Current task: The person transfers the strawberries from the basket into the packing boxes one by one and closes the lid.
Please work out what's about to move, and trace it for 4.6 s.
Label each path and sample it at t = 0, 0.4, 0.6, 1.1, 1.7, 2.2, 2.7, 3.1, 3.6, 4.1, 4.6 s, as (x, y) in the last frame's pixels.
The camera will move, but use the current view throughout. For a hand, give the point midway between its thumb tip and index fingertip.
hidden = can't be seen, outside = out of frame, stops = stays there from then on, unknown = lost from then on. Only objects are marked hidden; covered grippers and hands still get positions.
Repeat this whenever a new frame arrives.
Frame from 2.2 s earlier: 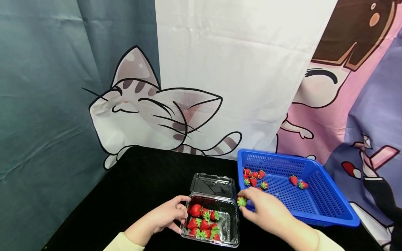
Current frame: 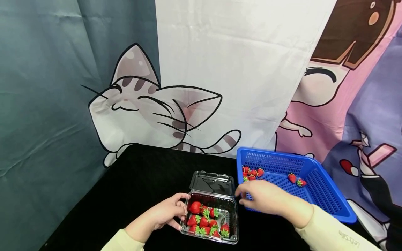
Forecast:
red strawberry with green leaves: (258, 189) (258, 189) (258, 189) (258, 189) hidden hidden (254, 171) (252, 168) (234, 188) (223, 214) (221, 218)
right hand: (238, 202) (259, 188) (262, 185) (259, 187) (257, 191) (258, 189) (254, 179) (247, 175) (231, 193) (222, 221) (222, 223)

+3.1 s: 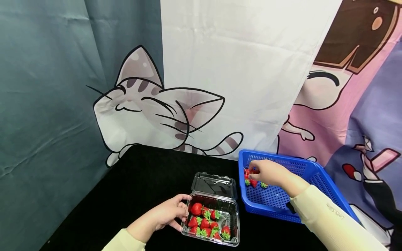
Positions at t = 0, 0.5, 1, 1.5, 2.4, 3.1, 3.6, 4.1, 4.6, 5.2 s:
red strawberry with green leaves: (254, 170) (236, 189) (224, 216) (222, 219) hidden (224, 220) stops
right hand: (249, 177) (233, 194) (223, 222) (223, 224) (220, 222) (226, 196) (252, 178) (273, 182) (267, 185) (264, 186)

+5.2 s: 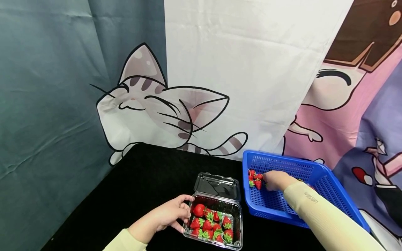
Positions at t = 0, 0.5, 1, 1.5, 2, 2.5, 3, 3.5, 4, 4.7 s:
red strawberry with green leaves: hidden hidden (270, 170) (270, 164) (265, 173) (241, 205) (228, 214) (228, 213) (228, 213) (228, 216)
right hand: (269, 188) (270, 185) (268, 176) (266, 167) (262, 175) (237, 207) (226, 218) stops

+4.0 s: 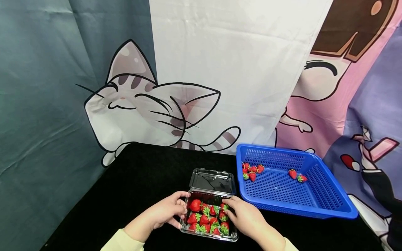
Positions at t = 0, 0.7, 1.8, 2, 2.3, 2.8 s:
right hand: (223, 210) (223, 211) (223, 214) (224, 213) (231, 210) (244, 197)

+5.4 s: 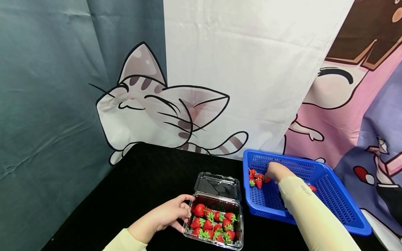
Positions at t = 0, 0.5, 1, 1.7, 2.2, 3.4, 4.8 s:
red strawberry with green leaves: hidden (268, 177) (264, 167) (254, 165) (243, 185) (222, 220) (218, 218)

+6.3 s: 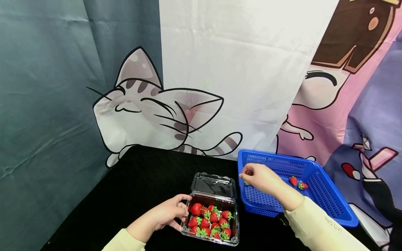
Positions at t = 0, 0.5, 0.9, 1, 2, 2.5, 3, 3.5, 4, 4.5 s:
red strawberry with green leaves: (255, 175) (255, 175) (255, 175) (255, 175) (254, 175) (255, 175) (257, 176) (257, 163) (248, 158) (230, 182)
right hand: (242, 179) (250, 164) (255, 163) (256, 165) (256, 176) unknown

